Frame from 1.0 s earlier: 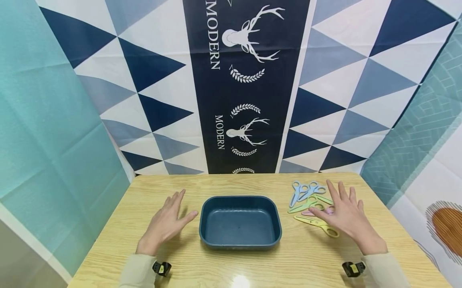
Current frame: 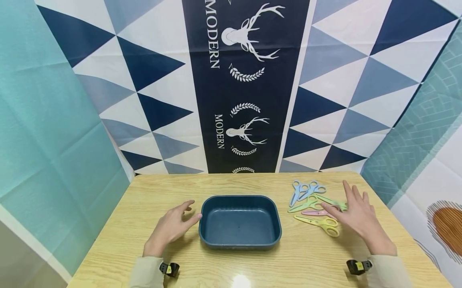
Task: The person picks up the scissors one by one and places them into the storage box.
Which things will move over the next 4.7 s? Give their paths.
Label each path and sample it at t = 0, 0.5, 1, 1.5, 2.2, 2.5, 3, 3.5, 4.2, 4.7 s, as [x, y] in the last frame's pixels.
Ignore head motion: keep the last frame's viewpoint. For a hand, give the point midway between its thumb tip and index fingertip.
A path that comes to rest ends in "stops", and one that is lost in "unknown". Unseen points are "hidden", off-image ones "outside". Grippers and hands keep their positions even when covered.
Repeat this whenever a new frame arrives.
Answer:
left hand: [205, 207] [210, 216] [211, 219] [211, 217] stops
right hand: [343, 192] [348, 194] [353, 196] [359, 202] [359, 205] [358, 206] [353, 205] [353, 207] [357, 210] [362, 211]

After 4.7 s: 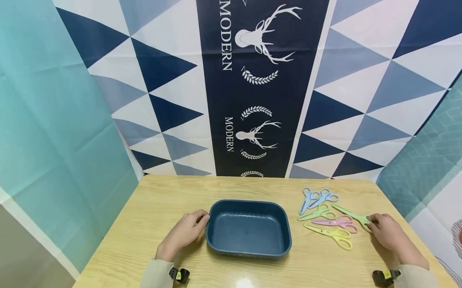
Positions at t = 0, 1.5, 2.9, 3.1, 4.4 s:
light green scissors: [354, 215] [350, 201] [324, 194] [321, 193] [303, 194]
right hand: [377, 222] [370, 206] [346, 200] [341, 199] [322, 197]

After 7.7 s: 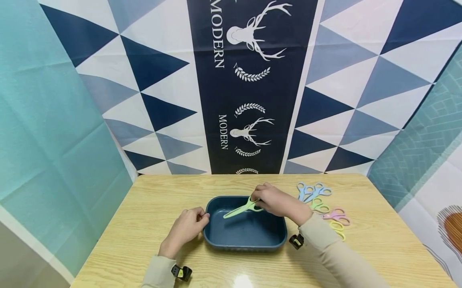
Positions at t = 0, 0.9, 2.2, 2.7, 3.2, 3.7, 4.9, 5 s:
light green scissors: [243, 209] [231, 214] [229, 222] [228, 226] [228, 225] [229, 222] stops
right hand: [261, 203] [248, 208] [245, 217] [244, 222] [245, 219] [245, 216] [242, 213] [242, 212]

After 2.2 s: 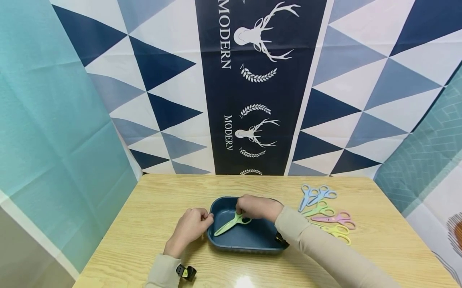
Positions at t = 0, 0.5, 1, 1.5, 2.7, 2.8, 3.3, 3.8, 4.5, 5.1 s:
right hand: [249, 218] [248, 223] [249, 220] [249, 217] [246, 214] [246, 213] [247, 209] [248, 200] [257, 191] [270, 188]

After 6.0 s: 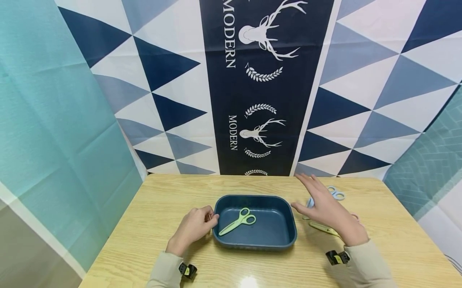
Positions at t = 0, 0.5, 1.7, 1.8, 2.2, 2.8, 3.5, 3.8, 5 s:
right hand: [302, 190] [310, 193] [338, 202] [340, 203] [345, 206] [356, 211] [362, 217] [361, 218] [359, 221]

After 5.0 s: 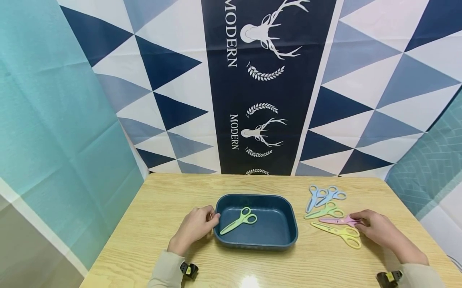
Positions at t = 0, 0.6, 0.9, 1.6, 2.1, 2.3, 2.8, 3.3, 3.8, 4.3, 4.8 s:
pink scissors: [343, 221] [344, 221] [344, 222] [344, 222] [344, 221] [344, 222] [345, 222] [344, 219] [342, 216] [338, 206] [331, 202]
right hand: [361, 220] [361, 221] [362, 222] [363, 222] [363, 222] [363, 222] [363, 221] [362, 220] [359, 216] [355, 209] [349, 205]

